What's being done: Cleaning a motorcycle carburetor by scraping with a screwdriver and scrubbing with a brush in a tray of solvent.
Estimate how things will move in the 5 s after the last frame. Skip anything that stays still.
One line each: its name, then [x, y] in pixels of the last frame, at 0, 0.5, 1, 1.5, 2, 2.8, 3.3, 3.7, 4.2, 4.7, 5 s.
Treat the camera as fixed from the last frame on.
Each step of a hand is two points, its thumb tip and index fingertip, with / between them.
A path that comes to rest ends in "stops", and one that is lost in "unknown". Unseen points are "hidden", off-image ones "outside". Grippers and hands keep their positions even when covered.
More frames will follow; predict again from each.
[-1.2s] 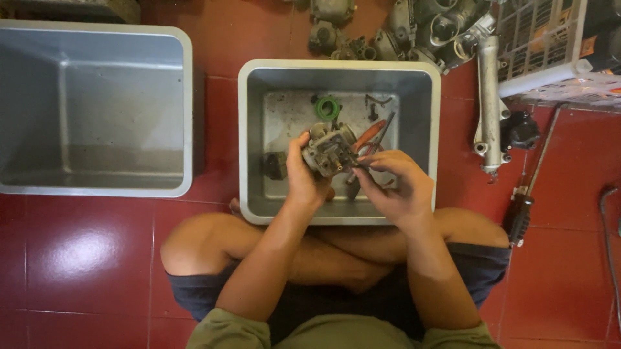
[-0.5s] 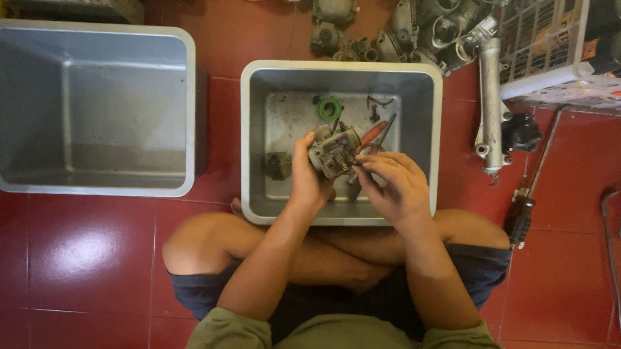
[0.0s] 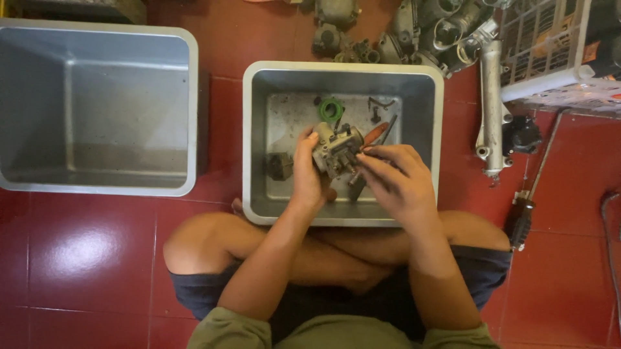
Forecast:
grey metal carburetor body: [337, 150] [344, 160] [349, 158] [344, 157] [344, 158] [345, 160] [344, 160] [326, 136] [327, 130] [321, 137] [287, 130]
left hand: [314, 128]/[315, 120] [328, 127]/[352, 145] [332, 124]/[337, 140] [324, 129]/[336, 136] [323, 130]/[338, 134] [325, 130]/[340, 137] [327, 129]/[340, 133] [312, 137]/[306, 104] [315, 148]/[301, 102] [324, 128]/[300, 113] [269, 110]/[265, 114]
right hand: [363, 162]/[358, 156] [352, 166]/[357, 150] [359, 156]/[358, 147] [347, 164]/[352, 148] [346, 166]/[353, 150] [346, 164]/[348, 152] [347, 164]/[350, 151] [354, 158]/[376, 123] [360, 153]/[361, 145] [342, 155]/[348, 152] [371, 158]/[379, 147]

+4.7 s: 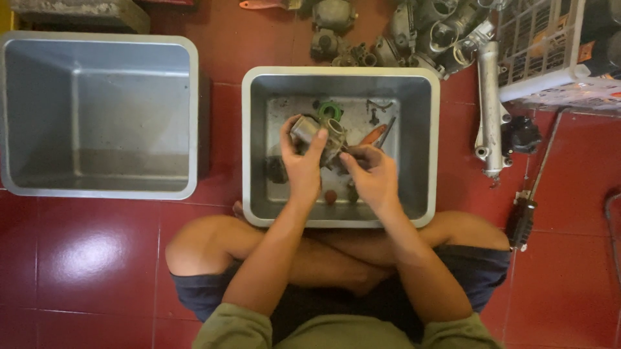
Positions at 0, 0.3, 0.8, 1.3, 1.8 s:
grey metal carburetor body: [319, 139] [286, 132] [305, 137] stops
dark screwdriver: hidden [372, 160] [380, 152] stops
left hand: [322, 130]/[298, 116] [269, 113]/[265, 118] [284, 115]/[299, 124] [280, 116]/[299, 123] [277, 115]/[299, 119]
right hand: [340, 156]/[347, 153] [370, 159]/[378, 148] [370, 178]/[371, 171] [378, 176]/[386, 171] [368, 186]/[373, 183]

